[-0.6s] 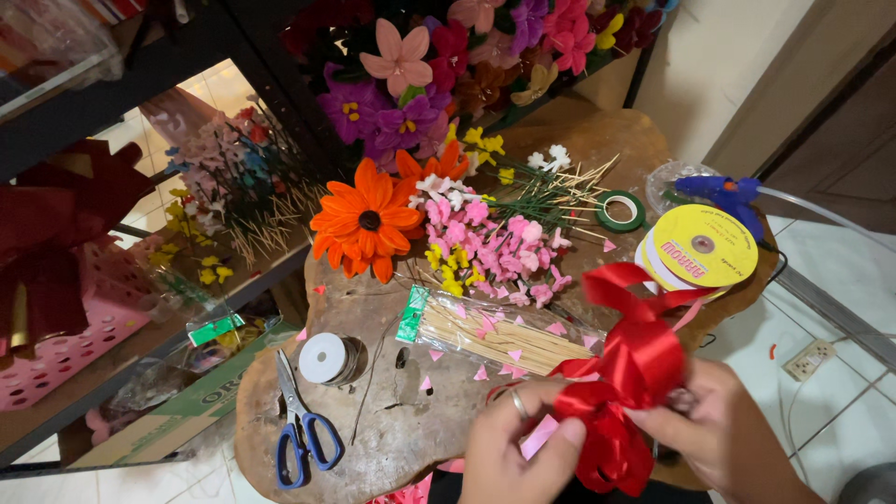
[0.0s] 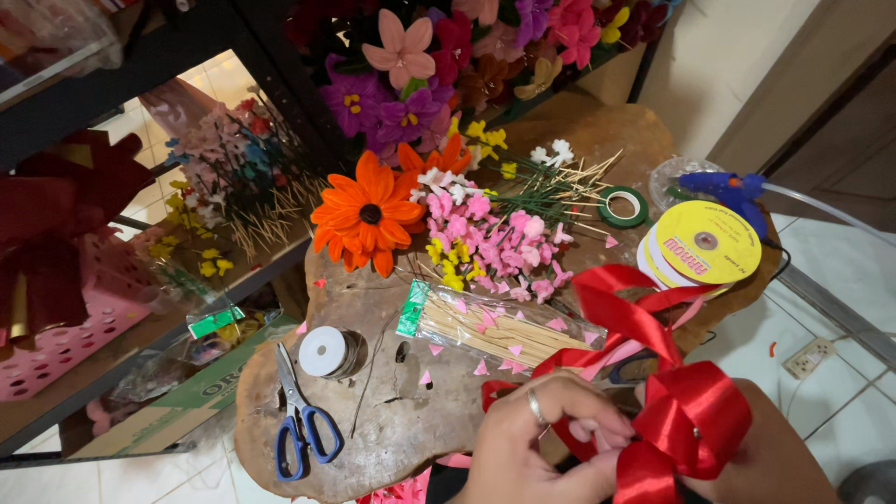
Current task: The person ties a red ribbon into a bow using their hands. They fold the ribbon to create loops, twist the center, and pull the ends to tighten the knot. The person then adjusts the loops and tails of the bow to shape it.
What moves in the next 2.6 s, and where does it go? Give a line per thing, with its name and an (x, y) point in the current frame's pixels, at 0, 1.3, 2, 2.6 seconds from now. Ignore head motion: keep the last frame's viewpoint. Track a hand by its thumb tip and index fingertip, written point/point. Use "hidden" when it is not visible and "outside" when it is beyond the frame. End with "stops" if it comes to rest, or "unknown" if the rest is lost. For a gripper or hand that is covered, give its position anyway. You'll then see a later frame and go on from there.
red satin ribbon bow: (665, 410) (657, 420) (627, 384) (605, 391)
left hand: (623, 445)/(625, 434) (598, 444)/(598, 454) (615, 452)/(582, 382) (589, 409)/(581, 367)
right hand: (651, 455)/(654, 435) (631, 472)/(635, 451) (629, 432)/(617, 395) (612, 427)/(599, 407)

